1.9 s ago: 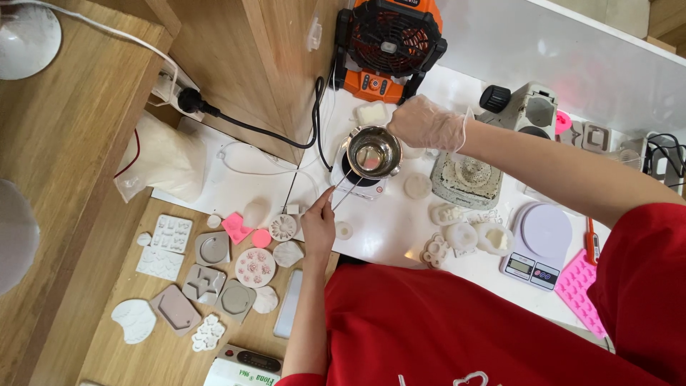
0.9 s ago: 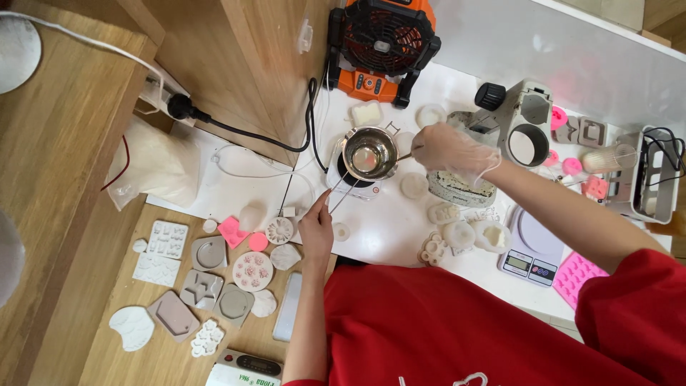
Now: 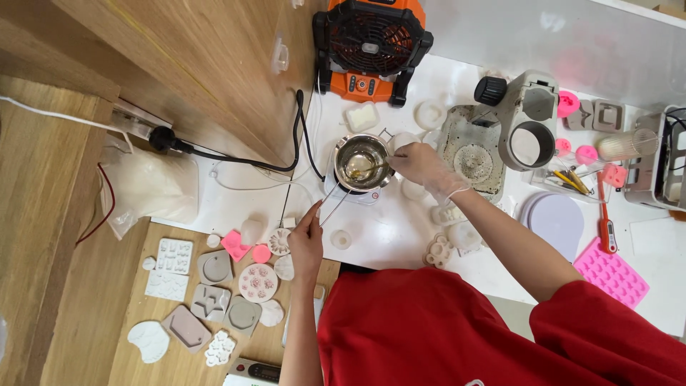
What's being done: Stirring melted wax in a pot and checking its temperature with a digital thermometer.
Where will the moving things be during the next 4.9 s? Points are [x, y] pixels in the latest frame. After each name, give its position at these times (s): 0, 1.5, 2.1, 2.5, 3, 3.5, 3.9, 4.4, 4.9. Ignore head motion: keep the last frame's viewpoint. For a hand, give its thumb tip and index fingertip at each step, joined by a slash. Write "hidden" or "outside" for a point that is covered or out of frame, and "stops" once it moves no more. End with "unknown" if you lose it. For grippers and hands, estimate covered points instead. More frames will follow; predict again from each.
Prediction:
gold metal spoon: [372, 168] [368, 161] [379, 164] [381, 168] [379, 153] [373, 165] stops
right hand: [390, 160]/[395, 168] [389, 160]/[396, 161] [391, 162]/[398, 167] [393, 166]/[397, 169] [397, 154]/[402, 153] [390, 166]/[398, 164] [393, 161]/[401, 160] [397, 168]/[401, 172] [394, 168]/[400, 167]

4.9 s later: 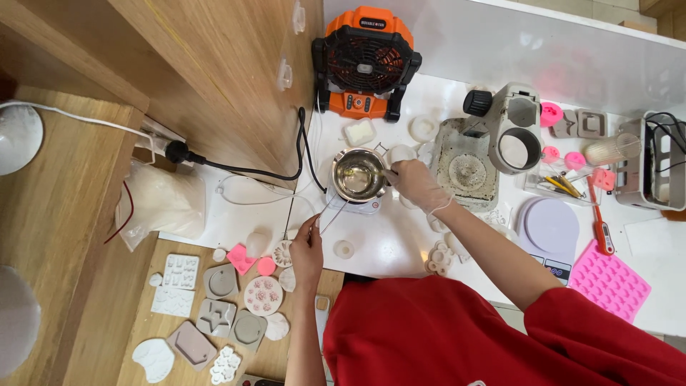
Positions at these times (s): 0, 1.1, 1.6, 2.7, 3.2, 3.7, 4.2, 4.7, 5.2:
gold metal spoon: [371, 173] [372, 178] [369, 170] [375, 170] [372, 175] [381, 183] [382, 179] [386, 176] [371, 170]
right hand: [389, 177]/[395, 176] [383, 174]/[390, 176] [389, 175]/[394, 173] [389, 173]/[394, 172] [389, 176]/[390, 179] [386, 190]/[384, 181] [397, 182]/[395, 179] [395, 179]/[395, 176] [384, 168]/[381, 161]

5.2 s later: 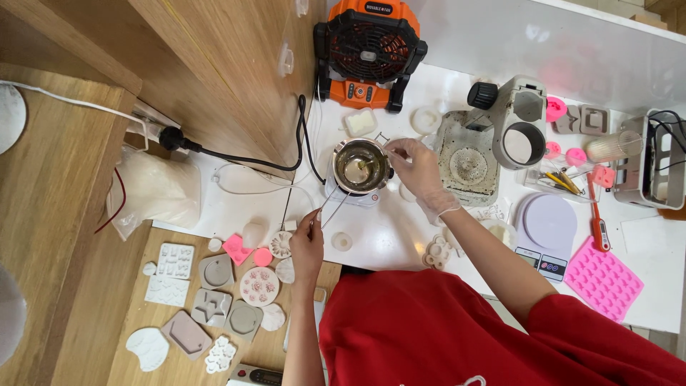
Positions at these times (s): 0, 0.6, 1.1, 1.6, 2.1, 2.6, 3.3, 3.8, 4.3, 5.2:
orange digital probe thermometer: [599, 229] [599, 229] [599, 229] [599, 229] [599, 229] [599, 229] [626, 245] [655, 236] outside [427, 202]
orange thermometer probe cover: [592, 193] [592, 193] [592, 193] [592, 193] [592, 193] [592, 193] [623, 215] [638, 211] outside [352, 217]
left hand: [318, 220]/[321, 212] [317, 222]/[321, 213] [315, 222]/[317, 212] [315, 222]/[307, 210] [308, 233]/[296, 213] [352, 220]/[357, 216] [502, 245]/[506, 237] [522, 264]/[519, 257] [479, 240]/[483, 238] [376, 206]/[394, 198]
right hand: [390, 157]/[387, 150] [376, 153]/[368, 148] [388, 141]/[390, 129] [384, 147]/[389, 138] [433, 157]/[437, 148] [538, 257]/[528, 249] [605, 251]/[613, 250] [634, 243]/[642, 240] outside [439, 182]/[420, 189]

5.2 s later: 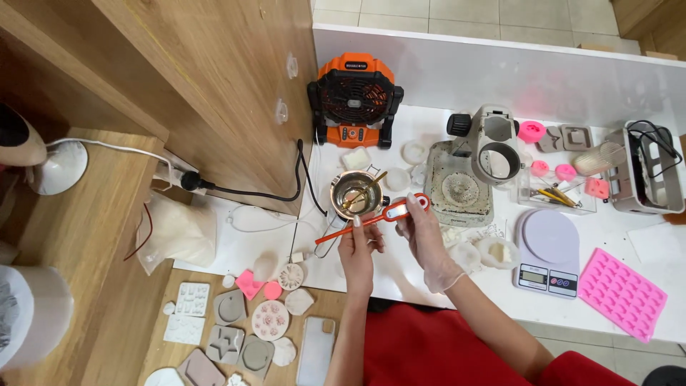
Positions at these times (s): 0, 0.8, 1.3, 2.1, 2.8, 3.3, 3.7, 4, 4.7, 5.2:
orange digital probe thermometer: [401, 210] [418, 192] [410, 193] [409, 193] [408, 193] [407, 193] [407, 194] [407, 195] [417, 179] [403, 181]
orange thermometer probe cover: [341, 233] [303, 238] [303, 230] [305, 227] [302, 226] [302, 225] [303, 225] [303, 225] [284, 245] [284, 246]
left hand: [359, 220]/[375, 212] [323, 240]/[330, 248] [346, 228]/[327, 250] [345, 224]/[326, 247] [343, 221]/[324, 244] [342, 220]/[325, 244] [342, 221]/[325, 245] [342, 222]/[325, 245] [315, 238]/[306, 263] [314, 240]/[305, 264]
right hand: [411, 193]/[398, 202] [439, 179]/[414, 182] [423, 187]/[404, 181] [419, 182]/[402, 185] [435, 176]/[403, 181] [434, 175]/[400, 181] [421, 182]/[400, 184] [420, 183]/[400, 184] [422, 170]/[416, 173] [406, 173]/[400, 177]

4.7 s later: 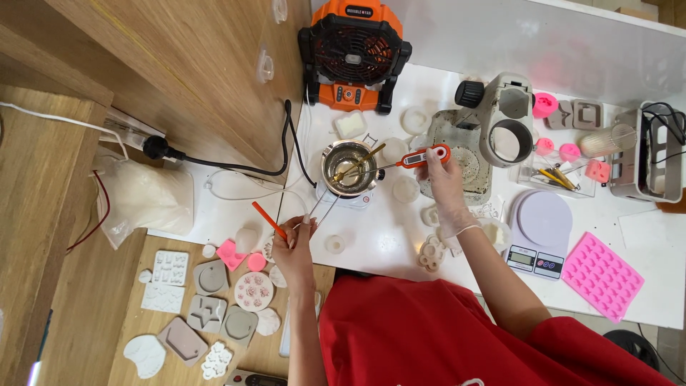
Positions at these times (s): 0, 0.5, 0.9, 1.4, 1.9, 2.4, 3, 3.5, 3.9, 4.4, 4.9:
orange digital probe thermometer: [421, 158] [406, 158] stops
right hand: [430, 149]/[422, 152] [411, 151]/[404, 154] [409, 154]/[402, 158] stops

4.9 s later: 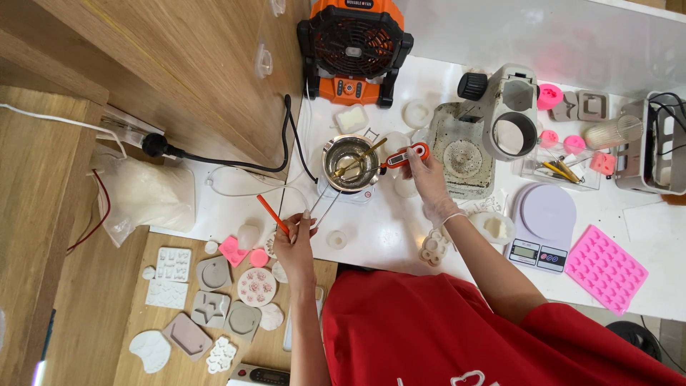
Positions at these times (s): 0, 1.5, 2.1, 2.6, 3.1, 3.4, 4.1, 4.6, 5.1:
orange digital probe thermometer: [403, 157] [409, 154] [412, 153] [412, 155] [424, 161] [434, 166] [442, 170] [459, 168] [476, 160]
orange thermometer probe cover: [273, 214] [290, 208] [288, 209] [295, 210] [303, 207] [317, 217] [333, 232] [348, 229] [359, 226]
left hand: [305, 212]/[294, 240] [317, 210]/[305, 236] [314, 210]/[303, 234] [315, 209]/[311, 229] [297, 220]/[302, 221] [313, 223]/[313, 225] [328, 237]/[327, 232] [344, 235]/[343, 229] [349, 228]/[354, 232]
right hand: [409, 150]/[403, 156] [425, 146]/[406, 141] [435, 145]/[411, 140] [426, 150]/[409, 146] [438, 154]/[420, 150] [449, 160]/[433, 159] [459, 161]/[441, 165] [475, 154]/[451, 156] [499, 143]/[470, 145]

